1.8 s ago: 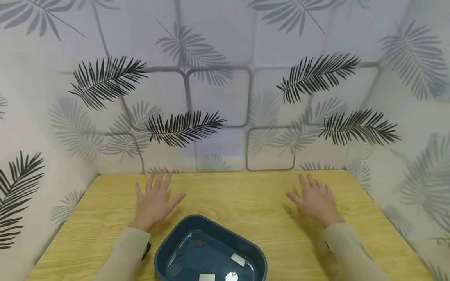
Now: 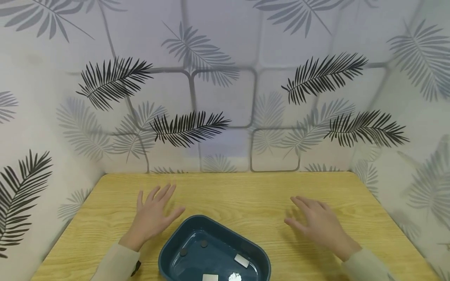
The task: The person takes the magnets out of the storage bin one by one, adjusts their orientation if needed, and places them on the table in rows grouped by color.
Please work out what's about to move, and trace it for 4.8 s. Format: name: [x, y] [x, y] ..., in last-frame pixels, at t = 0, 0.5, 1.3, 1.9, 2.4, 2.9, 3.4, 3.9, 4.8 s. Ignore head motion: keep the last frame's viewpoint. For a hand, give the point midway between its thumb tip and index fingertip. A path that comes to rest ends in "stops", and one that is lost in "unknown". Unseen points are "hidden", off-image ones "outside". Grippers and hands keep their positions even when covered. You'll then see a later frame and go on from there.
dark blue plastic storage bin: [214, 256] [214, 256] [214, 256] [214, 256] [215, 253] [216, 249] [217, 244] [216, 239] [211, 226]
silver rectangular magnet: [210, 278] [210, 278] [210, 278] [210, 278] [213, 274] [215, 269] [217, 260] [217, 252] [212, 239]
silver rectangular magnet: [242, 261] [242, 261] [242, 261] [242, 261] [242, 253] [241, 245] [239, 236] [237, 228] [228, 215]
left hand: [185, 191] [184, 197] [189, 207] [192, 211] [193, 214] [191, 213] [189, 210] [187, 207] [180, 201]
right hand: [284, 202] [277, 214] [263, 239] [257, 243] [257, 235] [256, 225] [254, 215] [252, 208] [242, 195]

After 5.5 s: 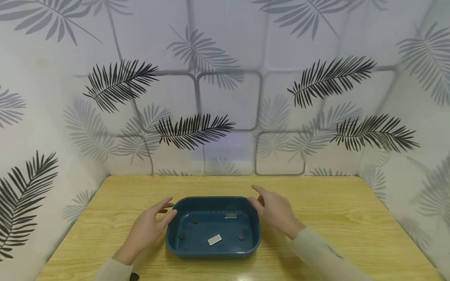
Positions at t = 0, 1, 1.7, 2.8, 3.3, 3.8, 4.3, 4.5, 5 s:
silver rectangular magnet: [214, 240] [215, 239] [214, 237] [212, 231] stops
left hand: [180, 198] [179, 211] [179, 209] [178, 205] stops
right hand: [249, 188] [253, 209] [252, 208] [248, 201] [236, 201] [220, 207] [215, 212] [214, 214] [212, 219]

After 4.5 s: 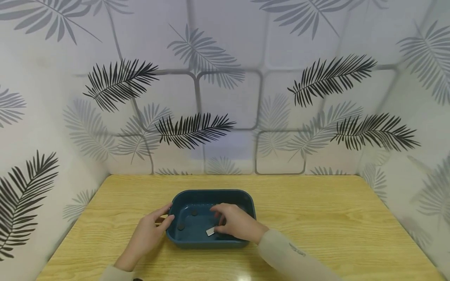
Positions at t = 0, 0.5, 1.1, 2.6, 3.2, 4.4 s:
silver rectangular magnet: [212, 231] [210, 231] [207, 227] [205, 221] [215, 211] [245, 203]
right hand: [215, 214] [212, 218] [211, 220] [211, 216] [219, 208] [246, 200]

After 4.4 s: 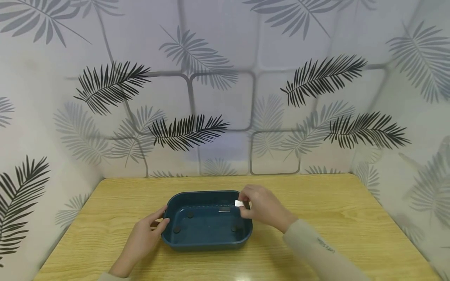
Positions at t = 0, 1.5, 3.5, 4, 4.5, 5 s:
silver rectangular magnet: [240, 204] [262, 210] stops
right hand: [242, 200] [263, 205] [263, 200] [266, 205] [265, 205] [256, 196]

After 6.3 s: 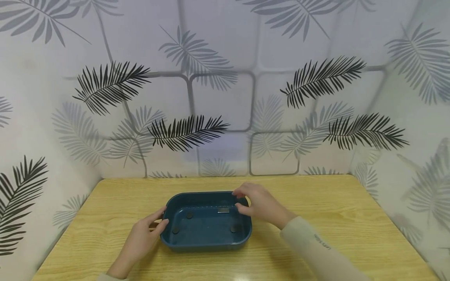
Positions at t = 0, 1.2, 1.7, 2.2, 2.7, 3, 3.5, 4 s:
silver rectangular magnet: [223, 210] [223, 210] [220, 212] [210, 219] [210, 220] [209, 220] [209, 221] [210, 224]
right hand: [235, 195] [222, 206] [220, 211] [213, 219] [214, 213] [213, 213] [214, 217] [214, 218]

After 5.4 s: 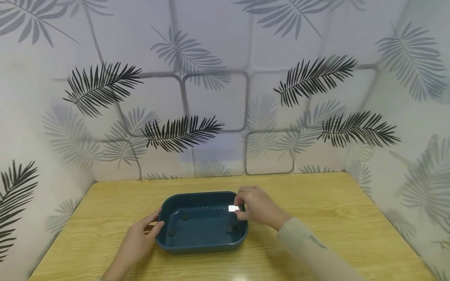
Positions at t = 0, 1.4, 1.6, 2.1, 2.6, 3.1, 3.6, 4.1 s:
silver rectangular magnet: [234, 208] [283, 206] [285, 208] [287, 211] [287, 211] [287, 211] hidden hidden
right hand: [237, 204] [281, 202] [284, 204] [285, 206] [286, 207] [283, 205] [275, 198] [259, 196]

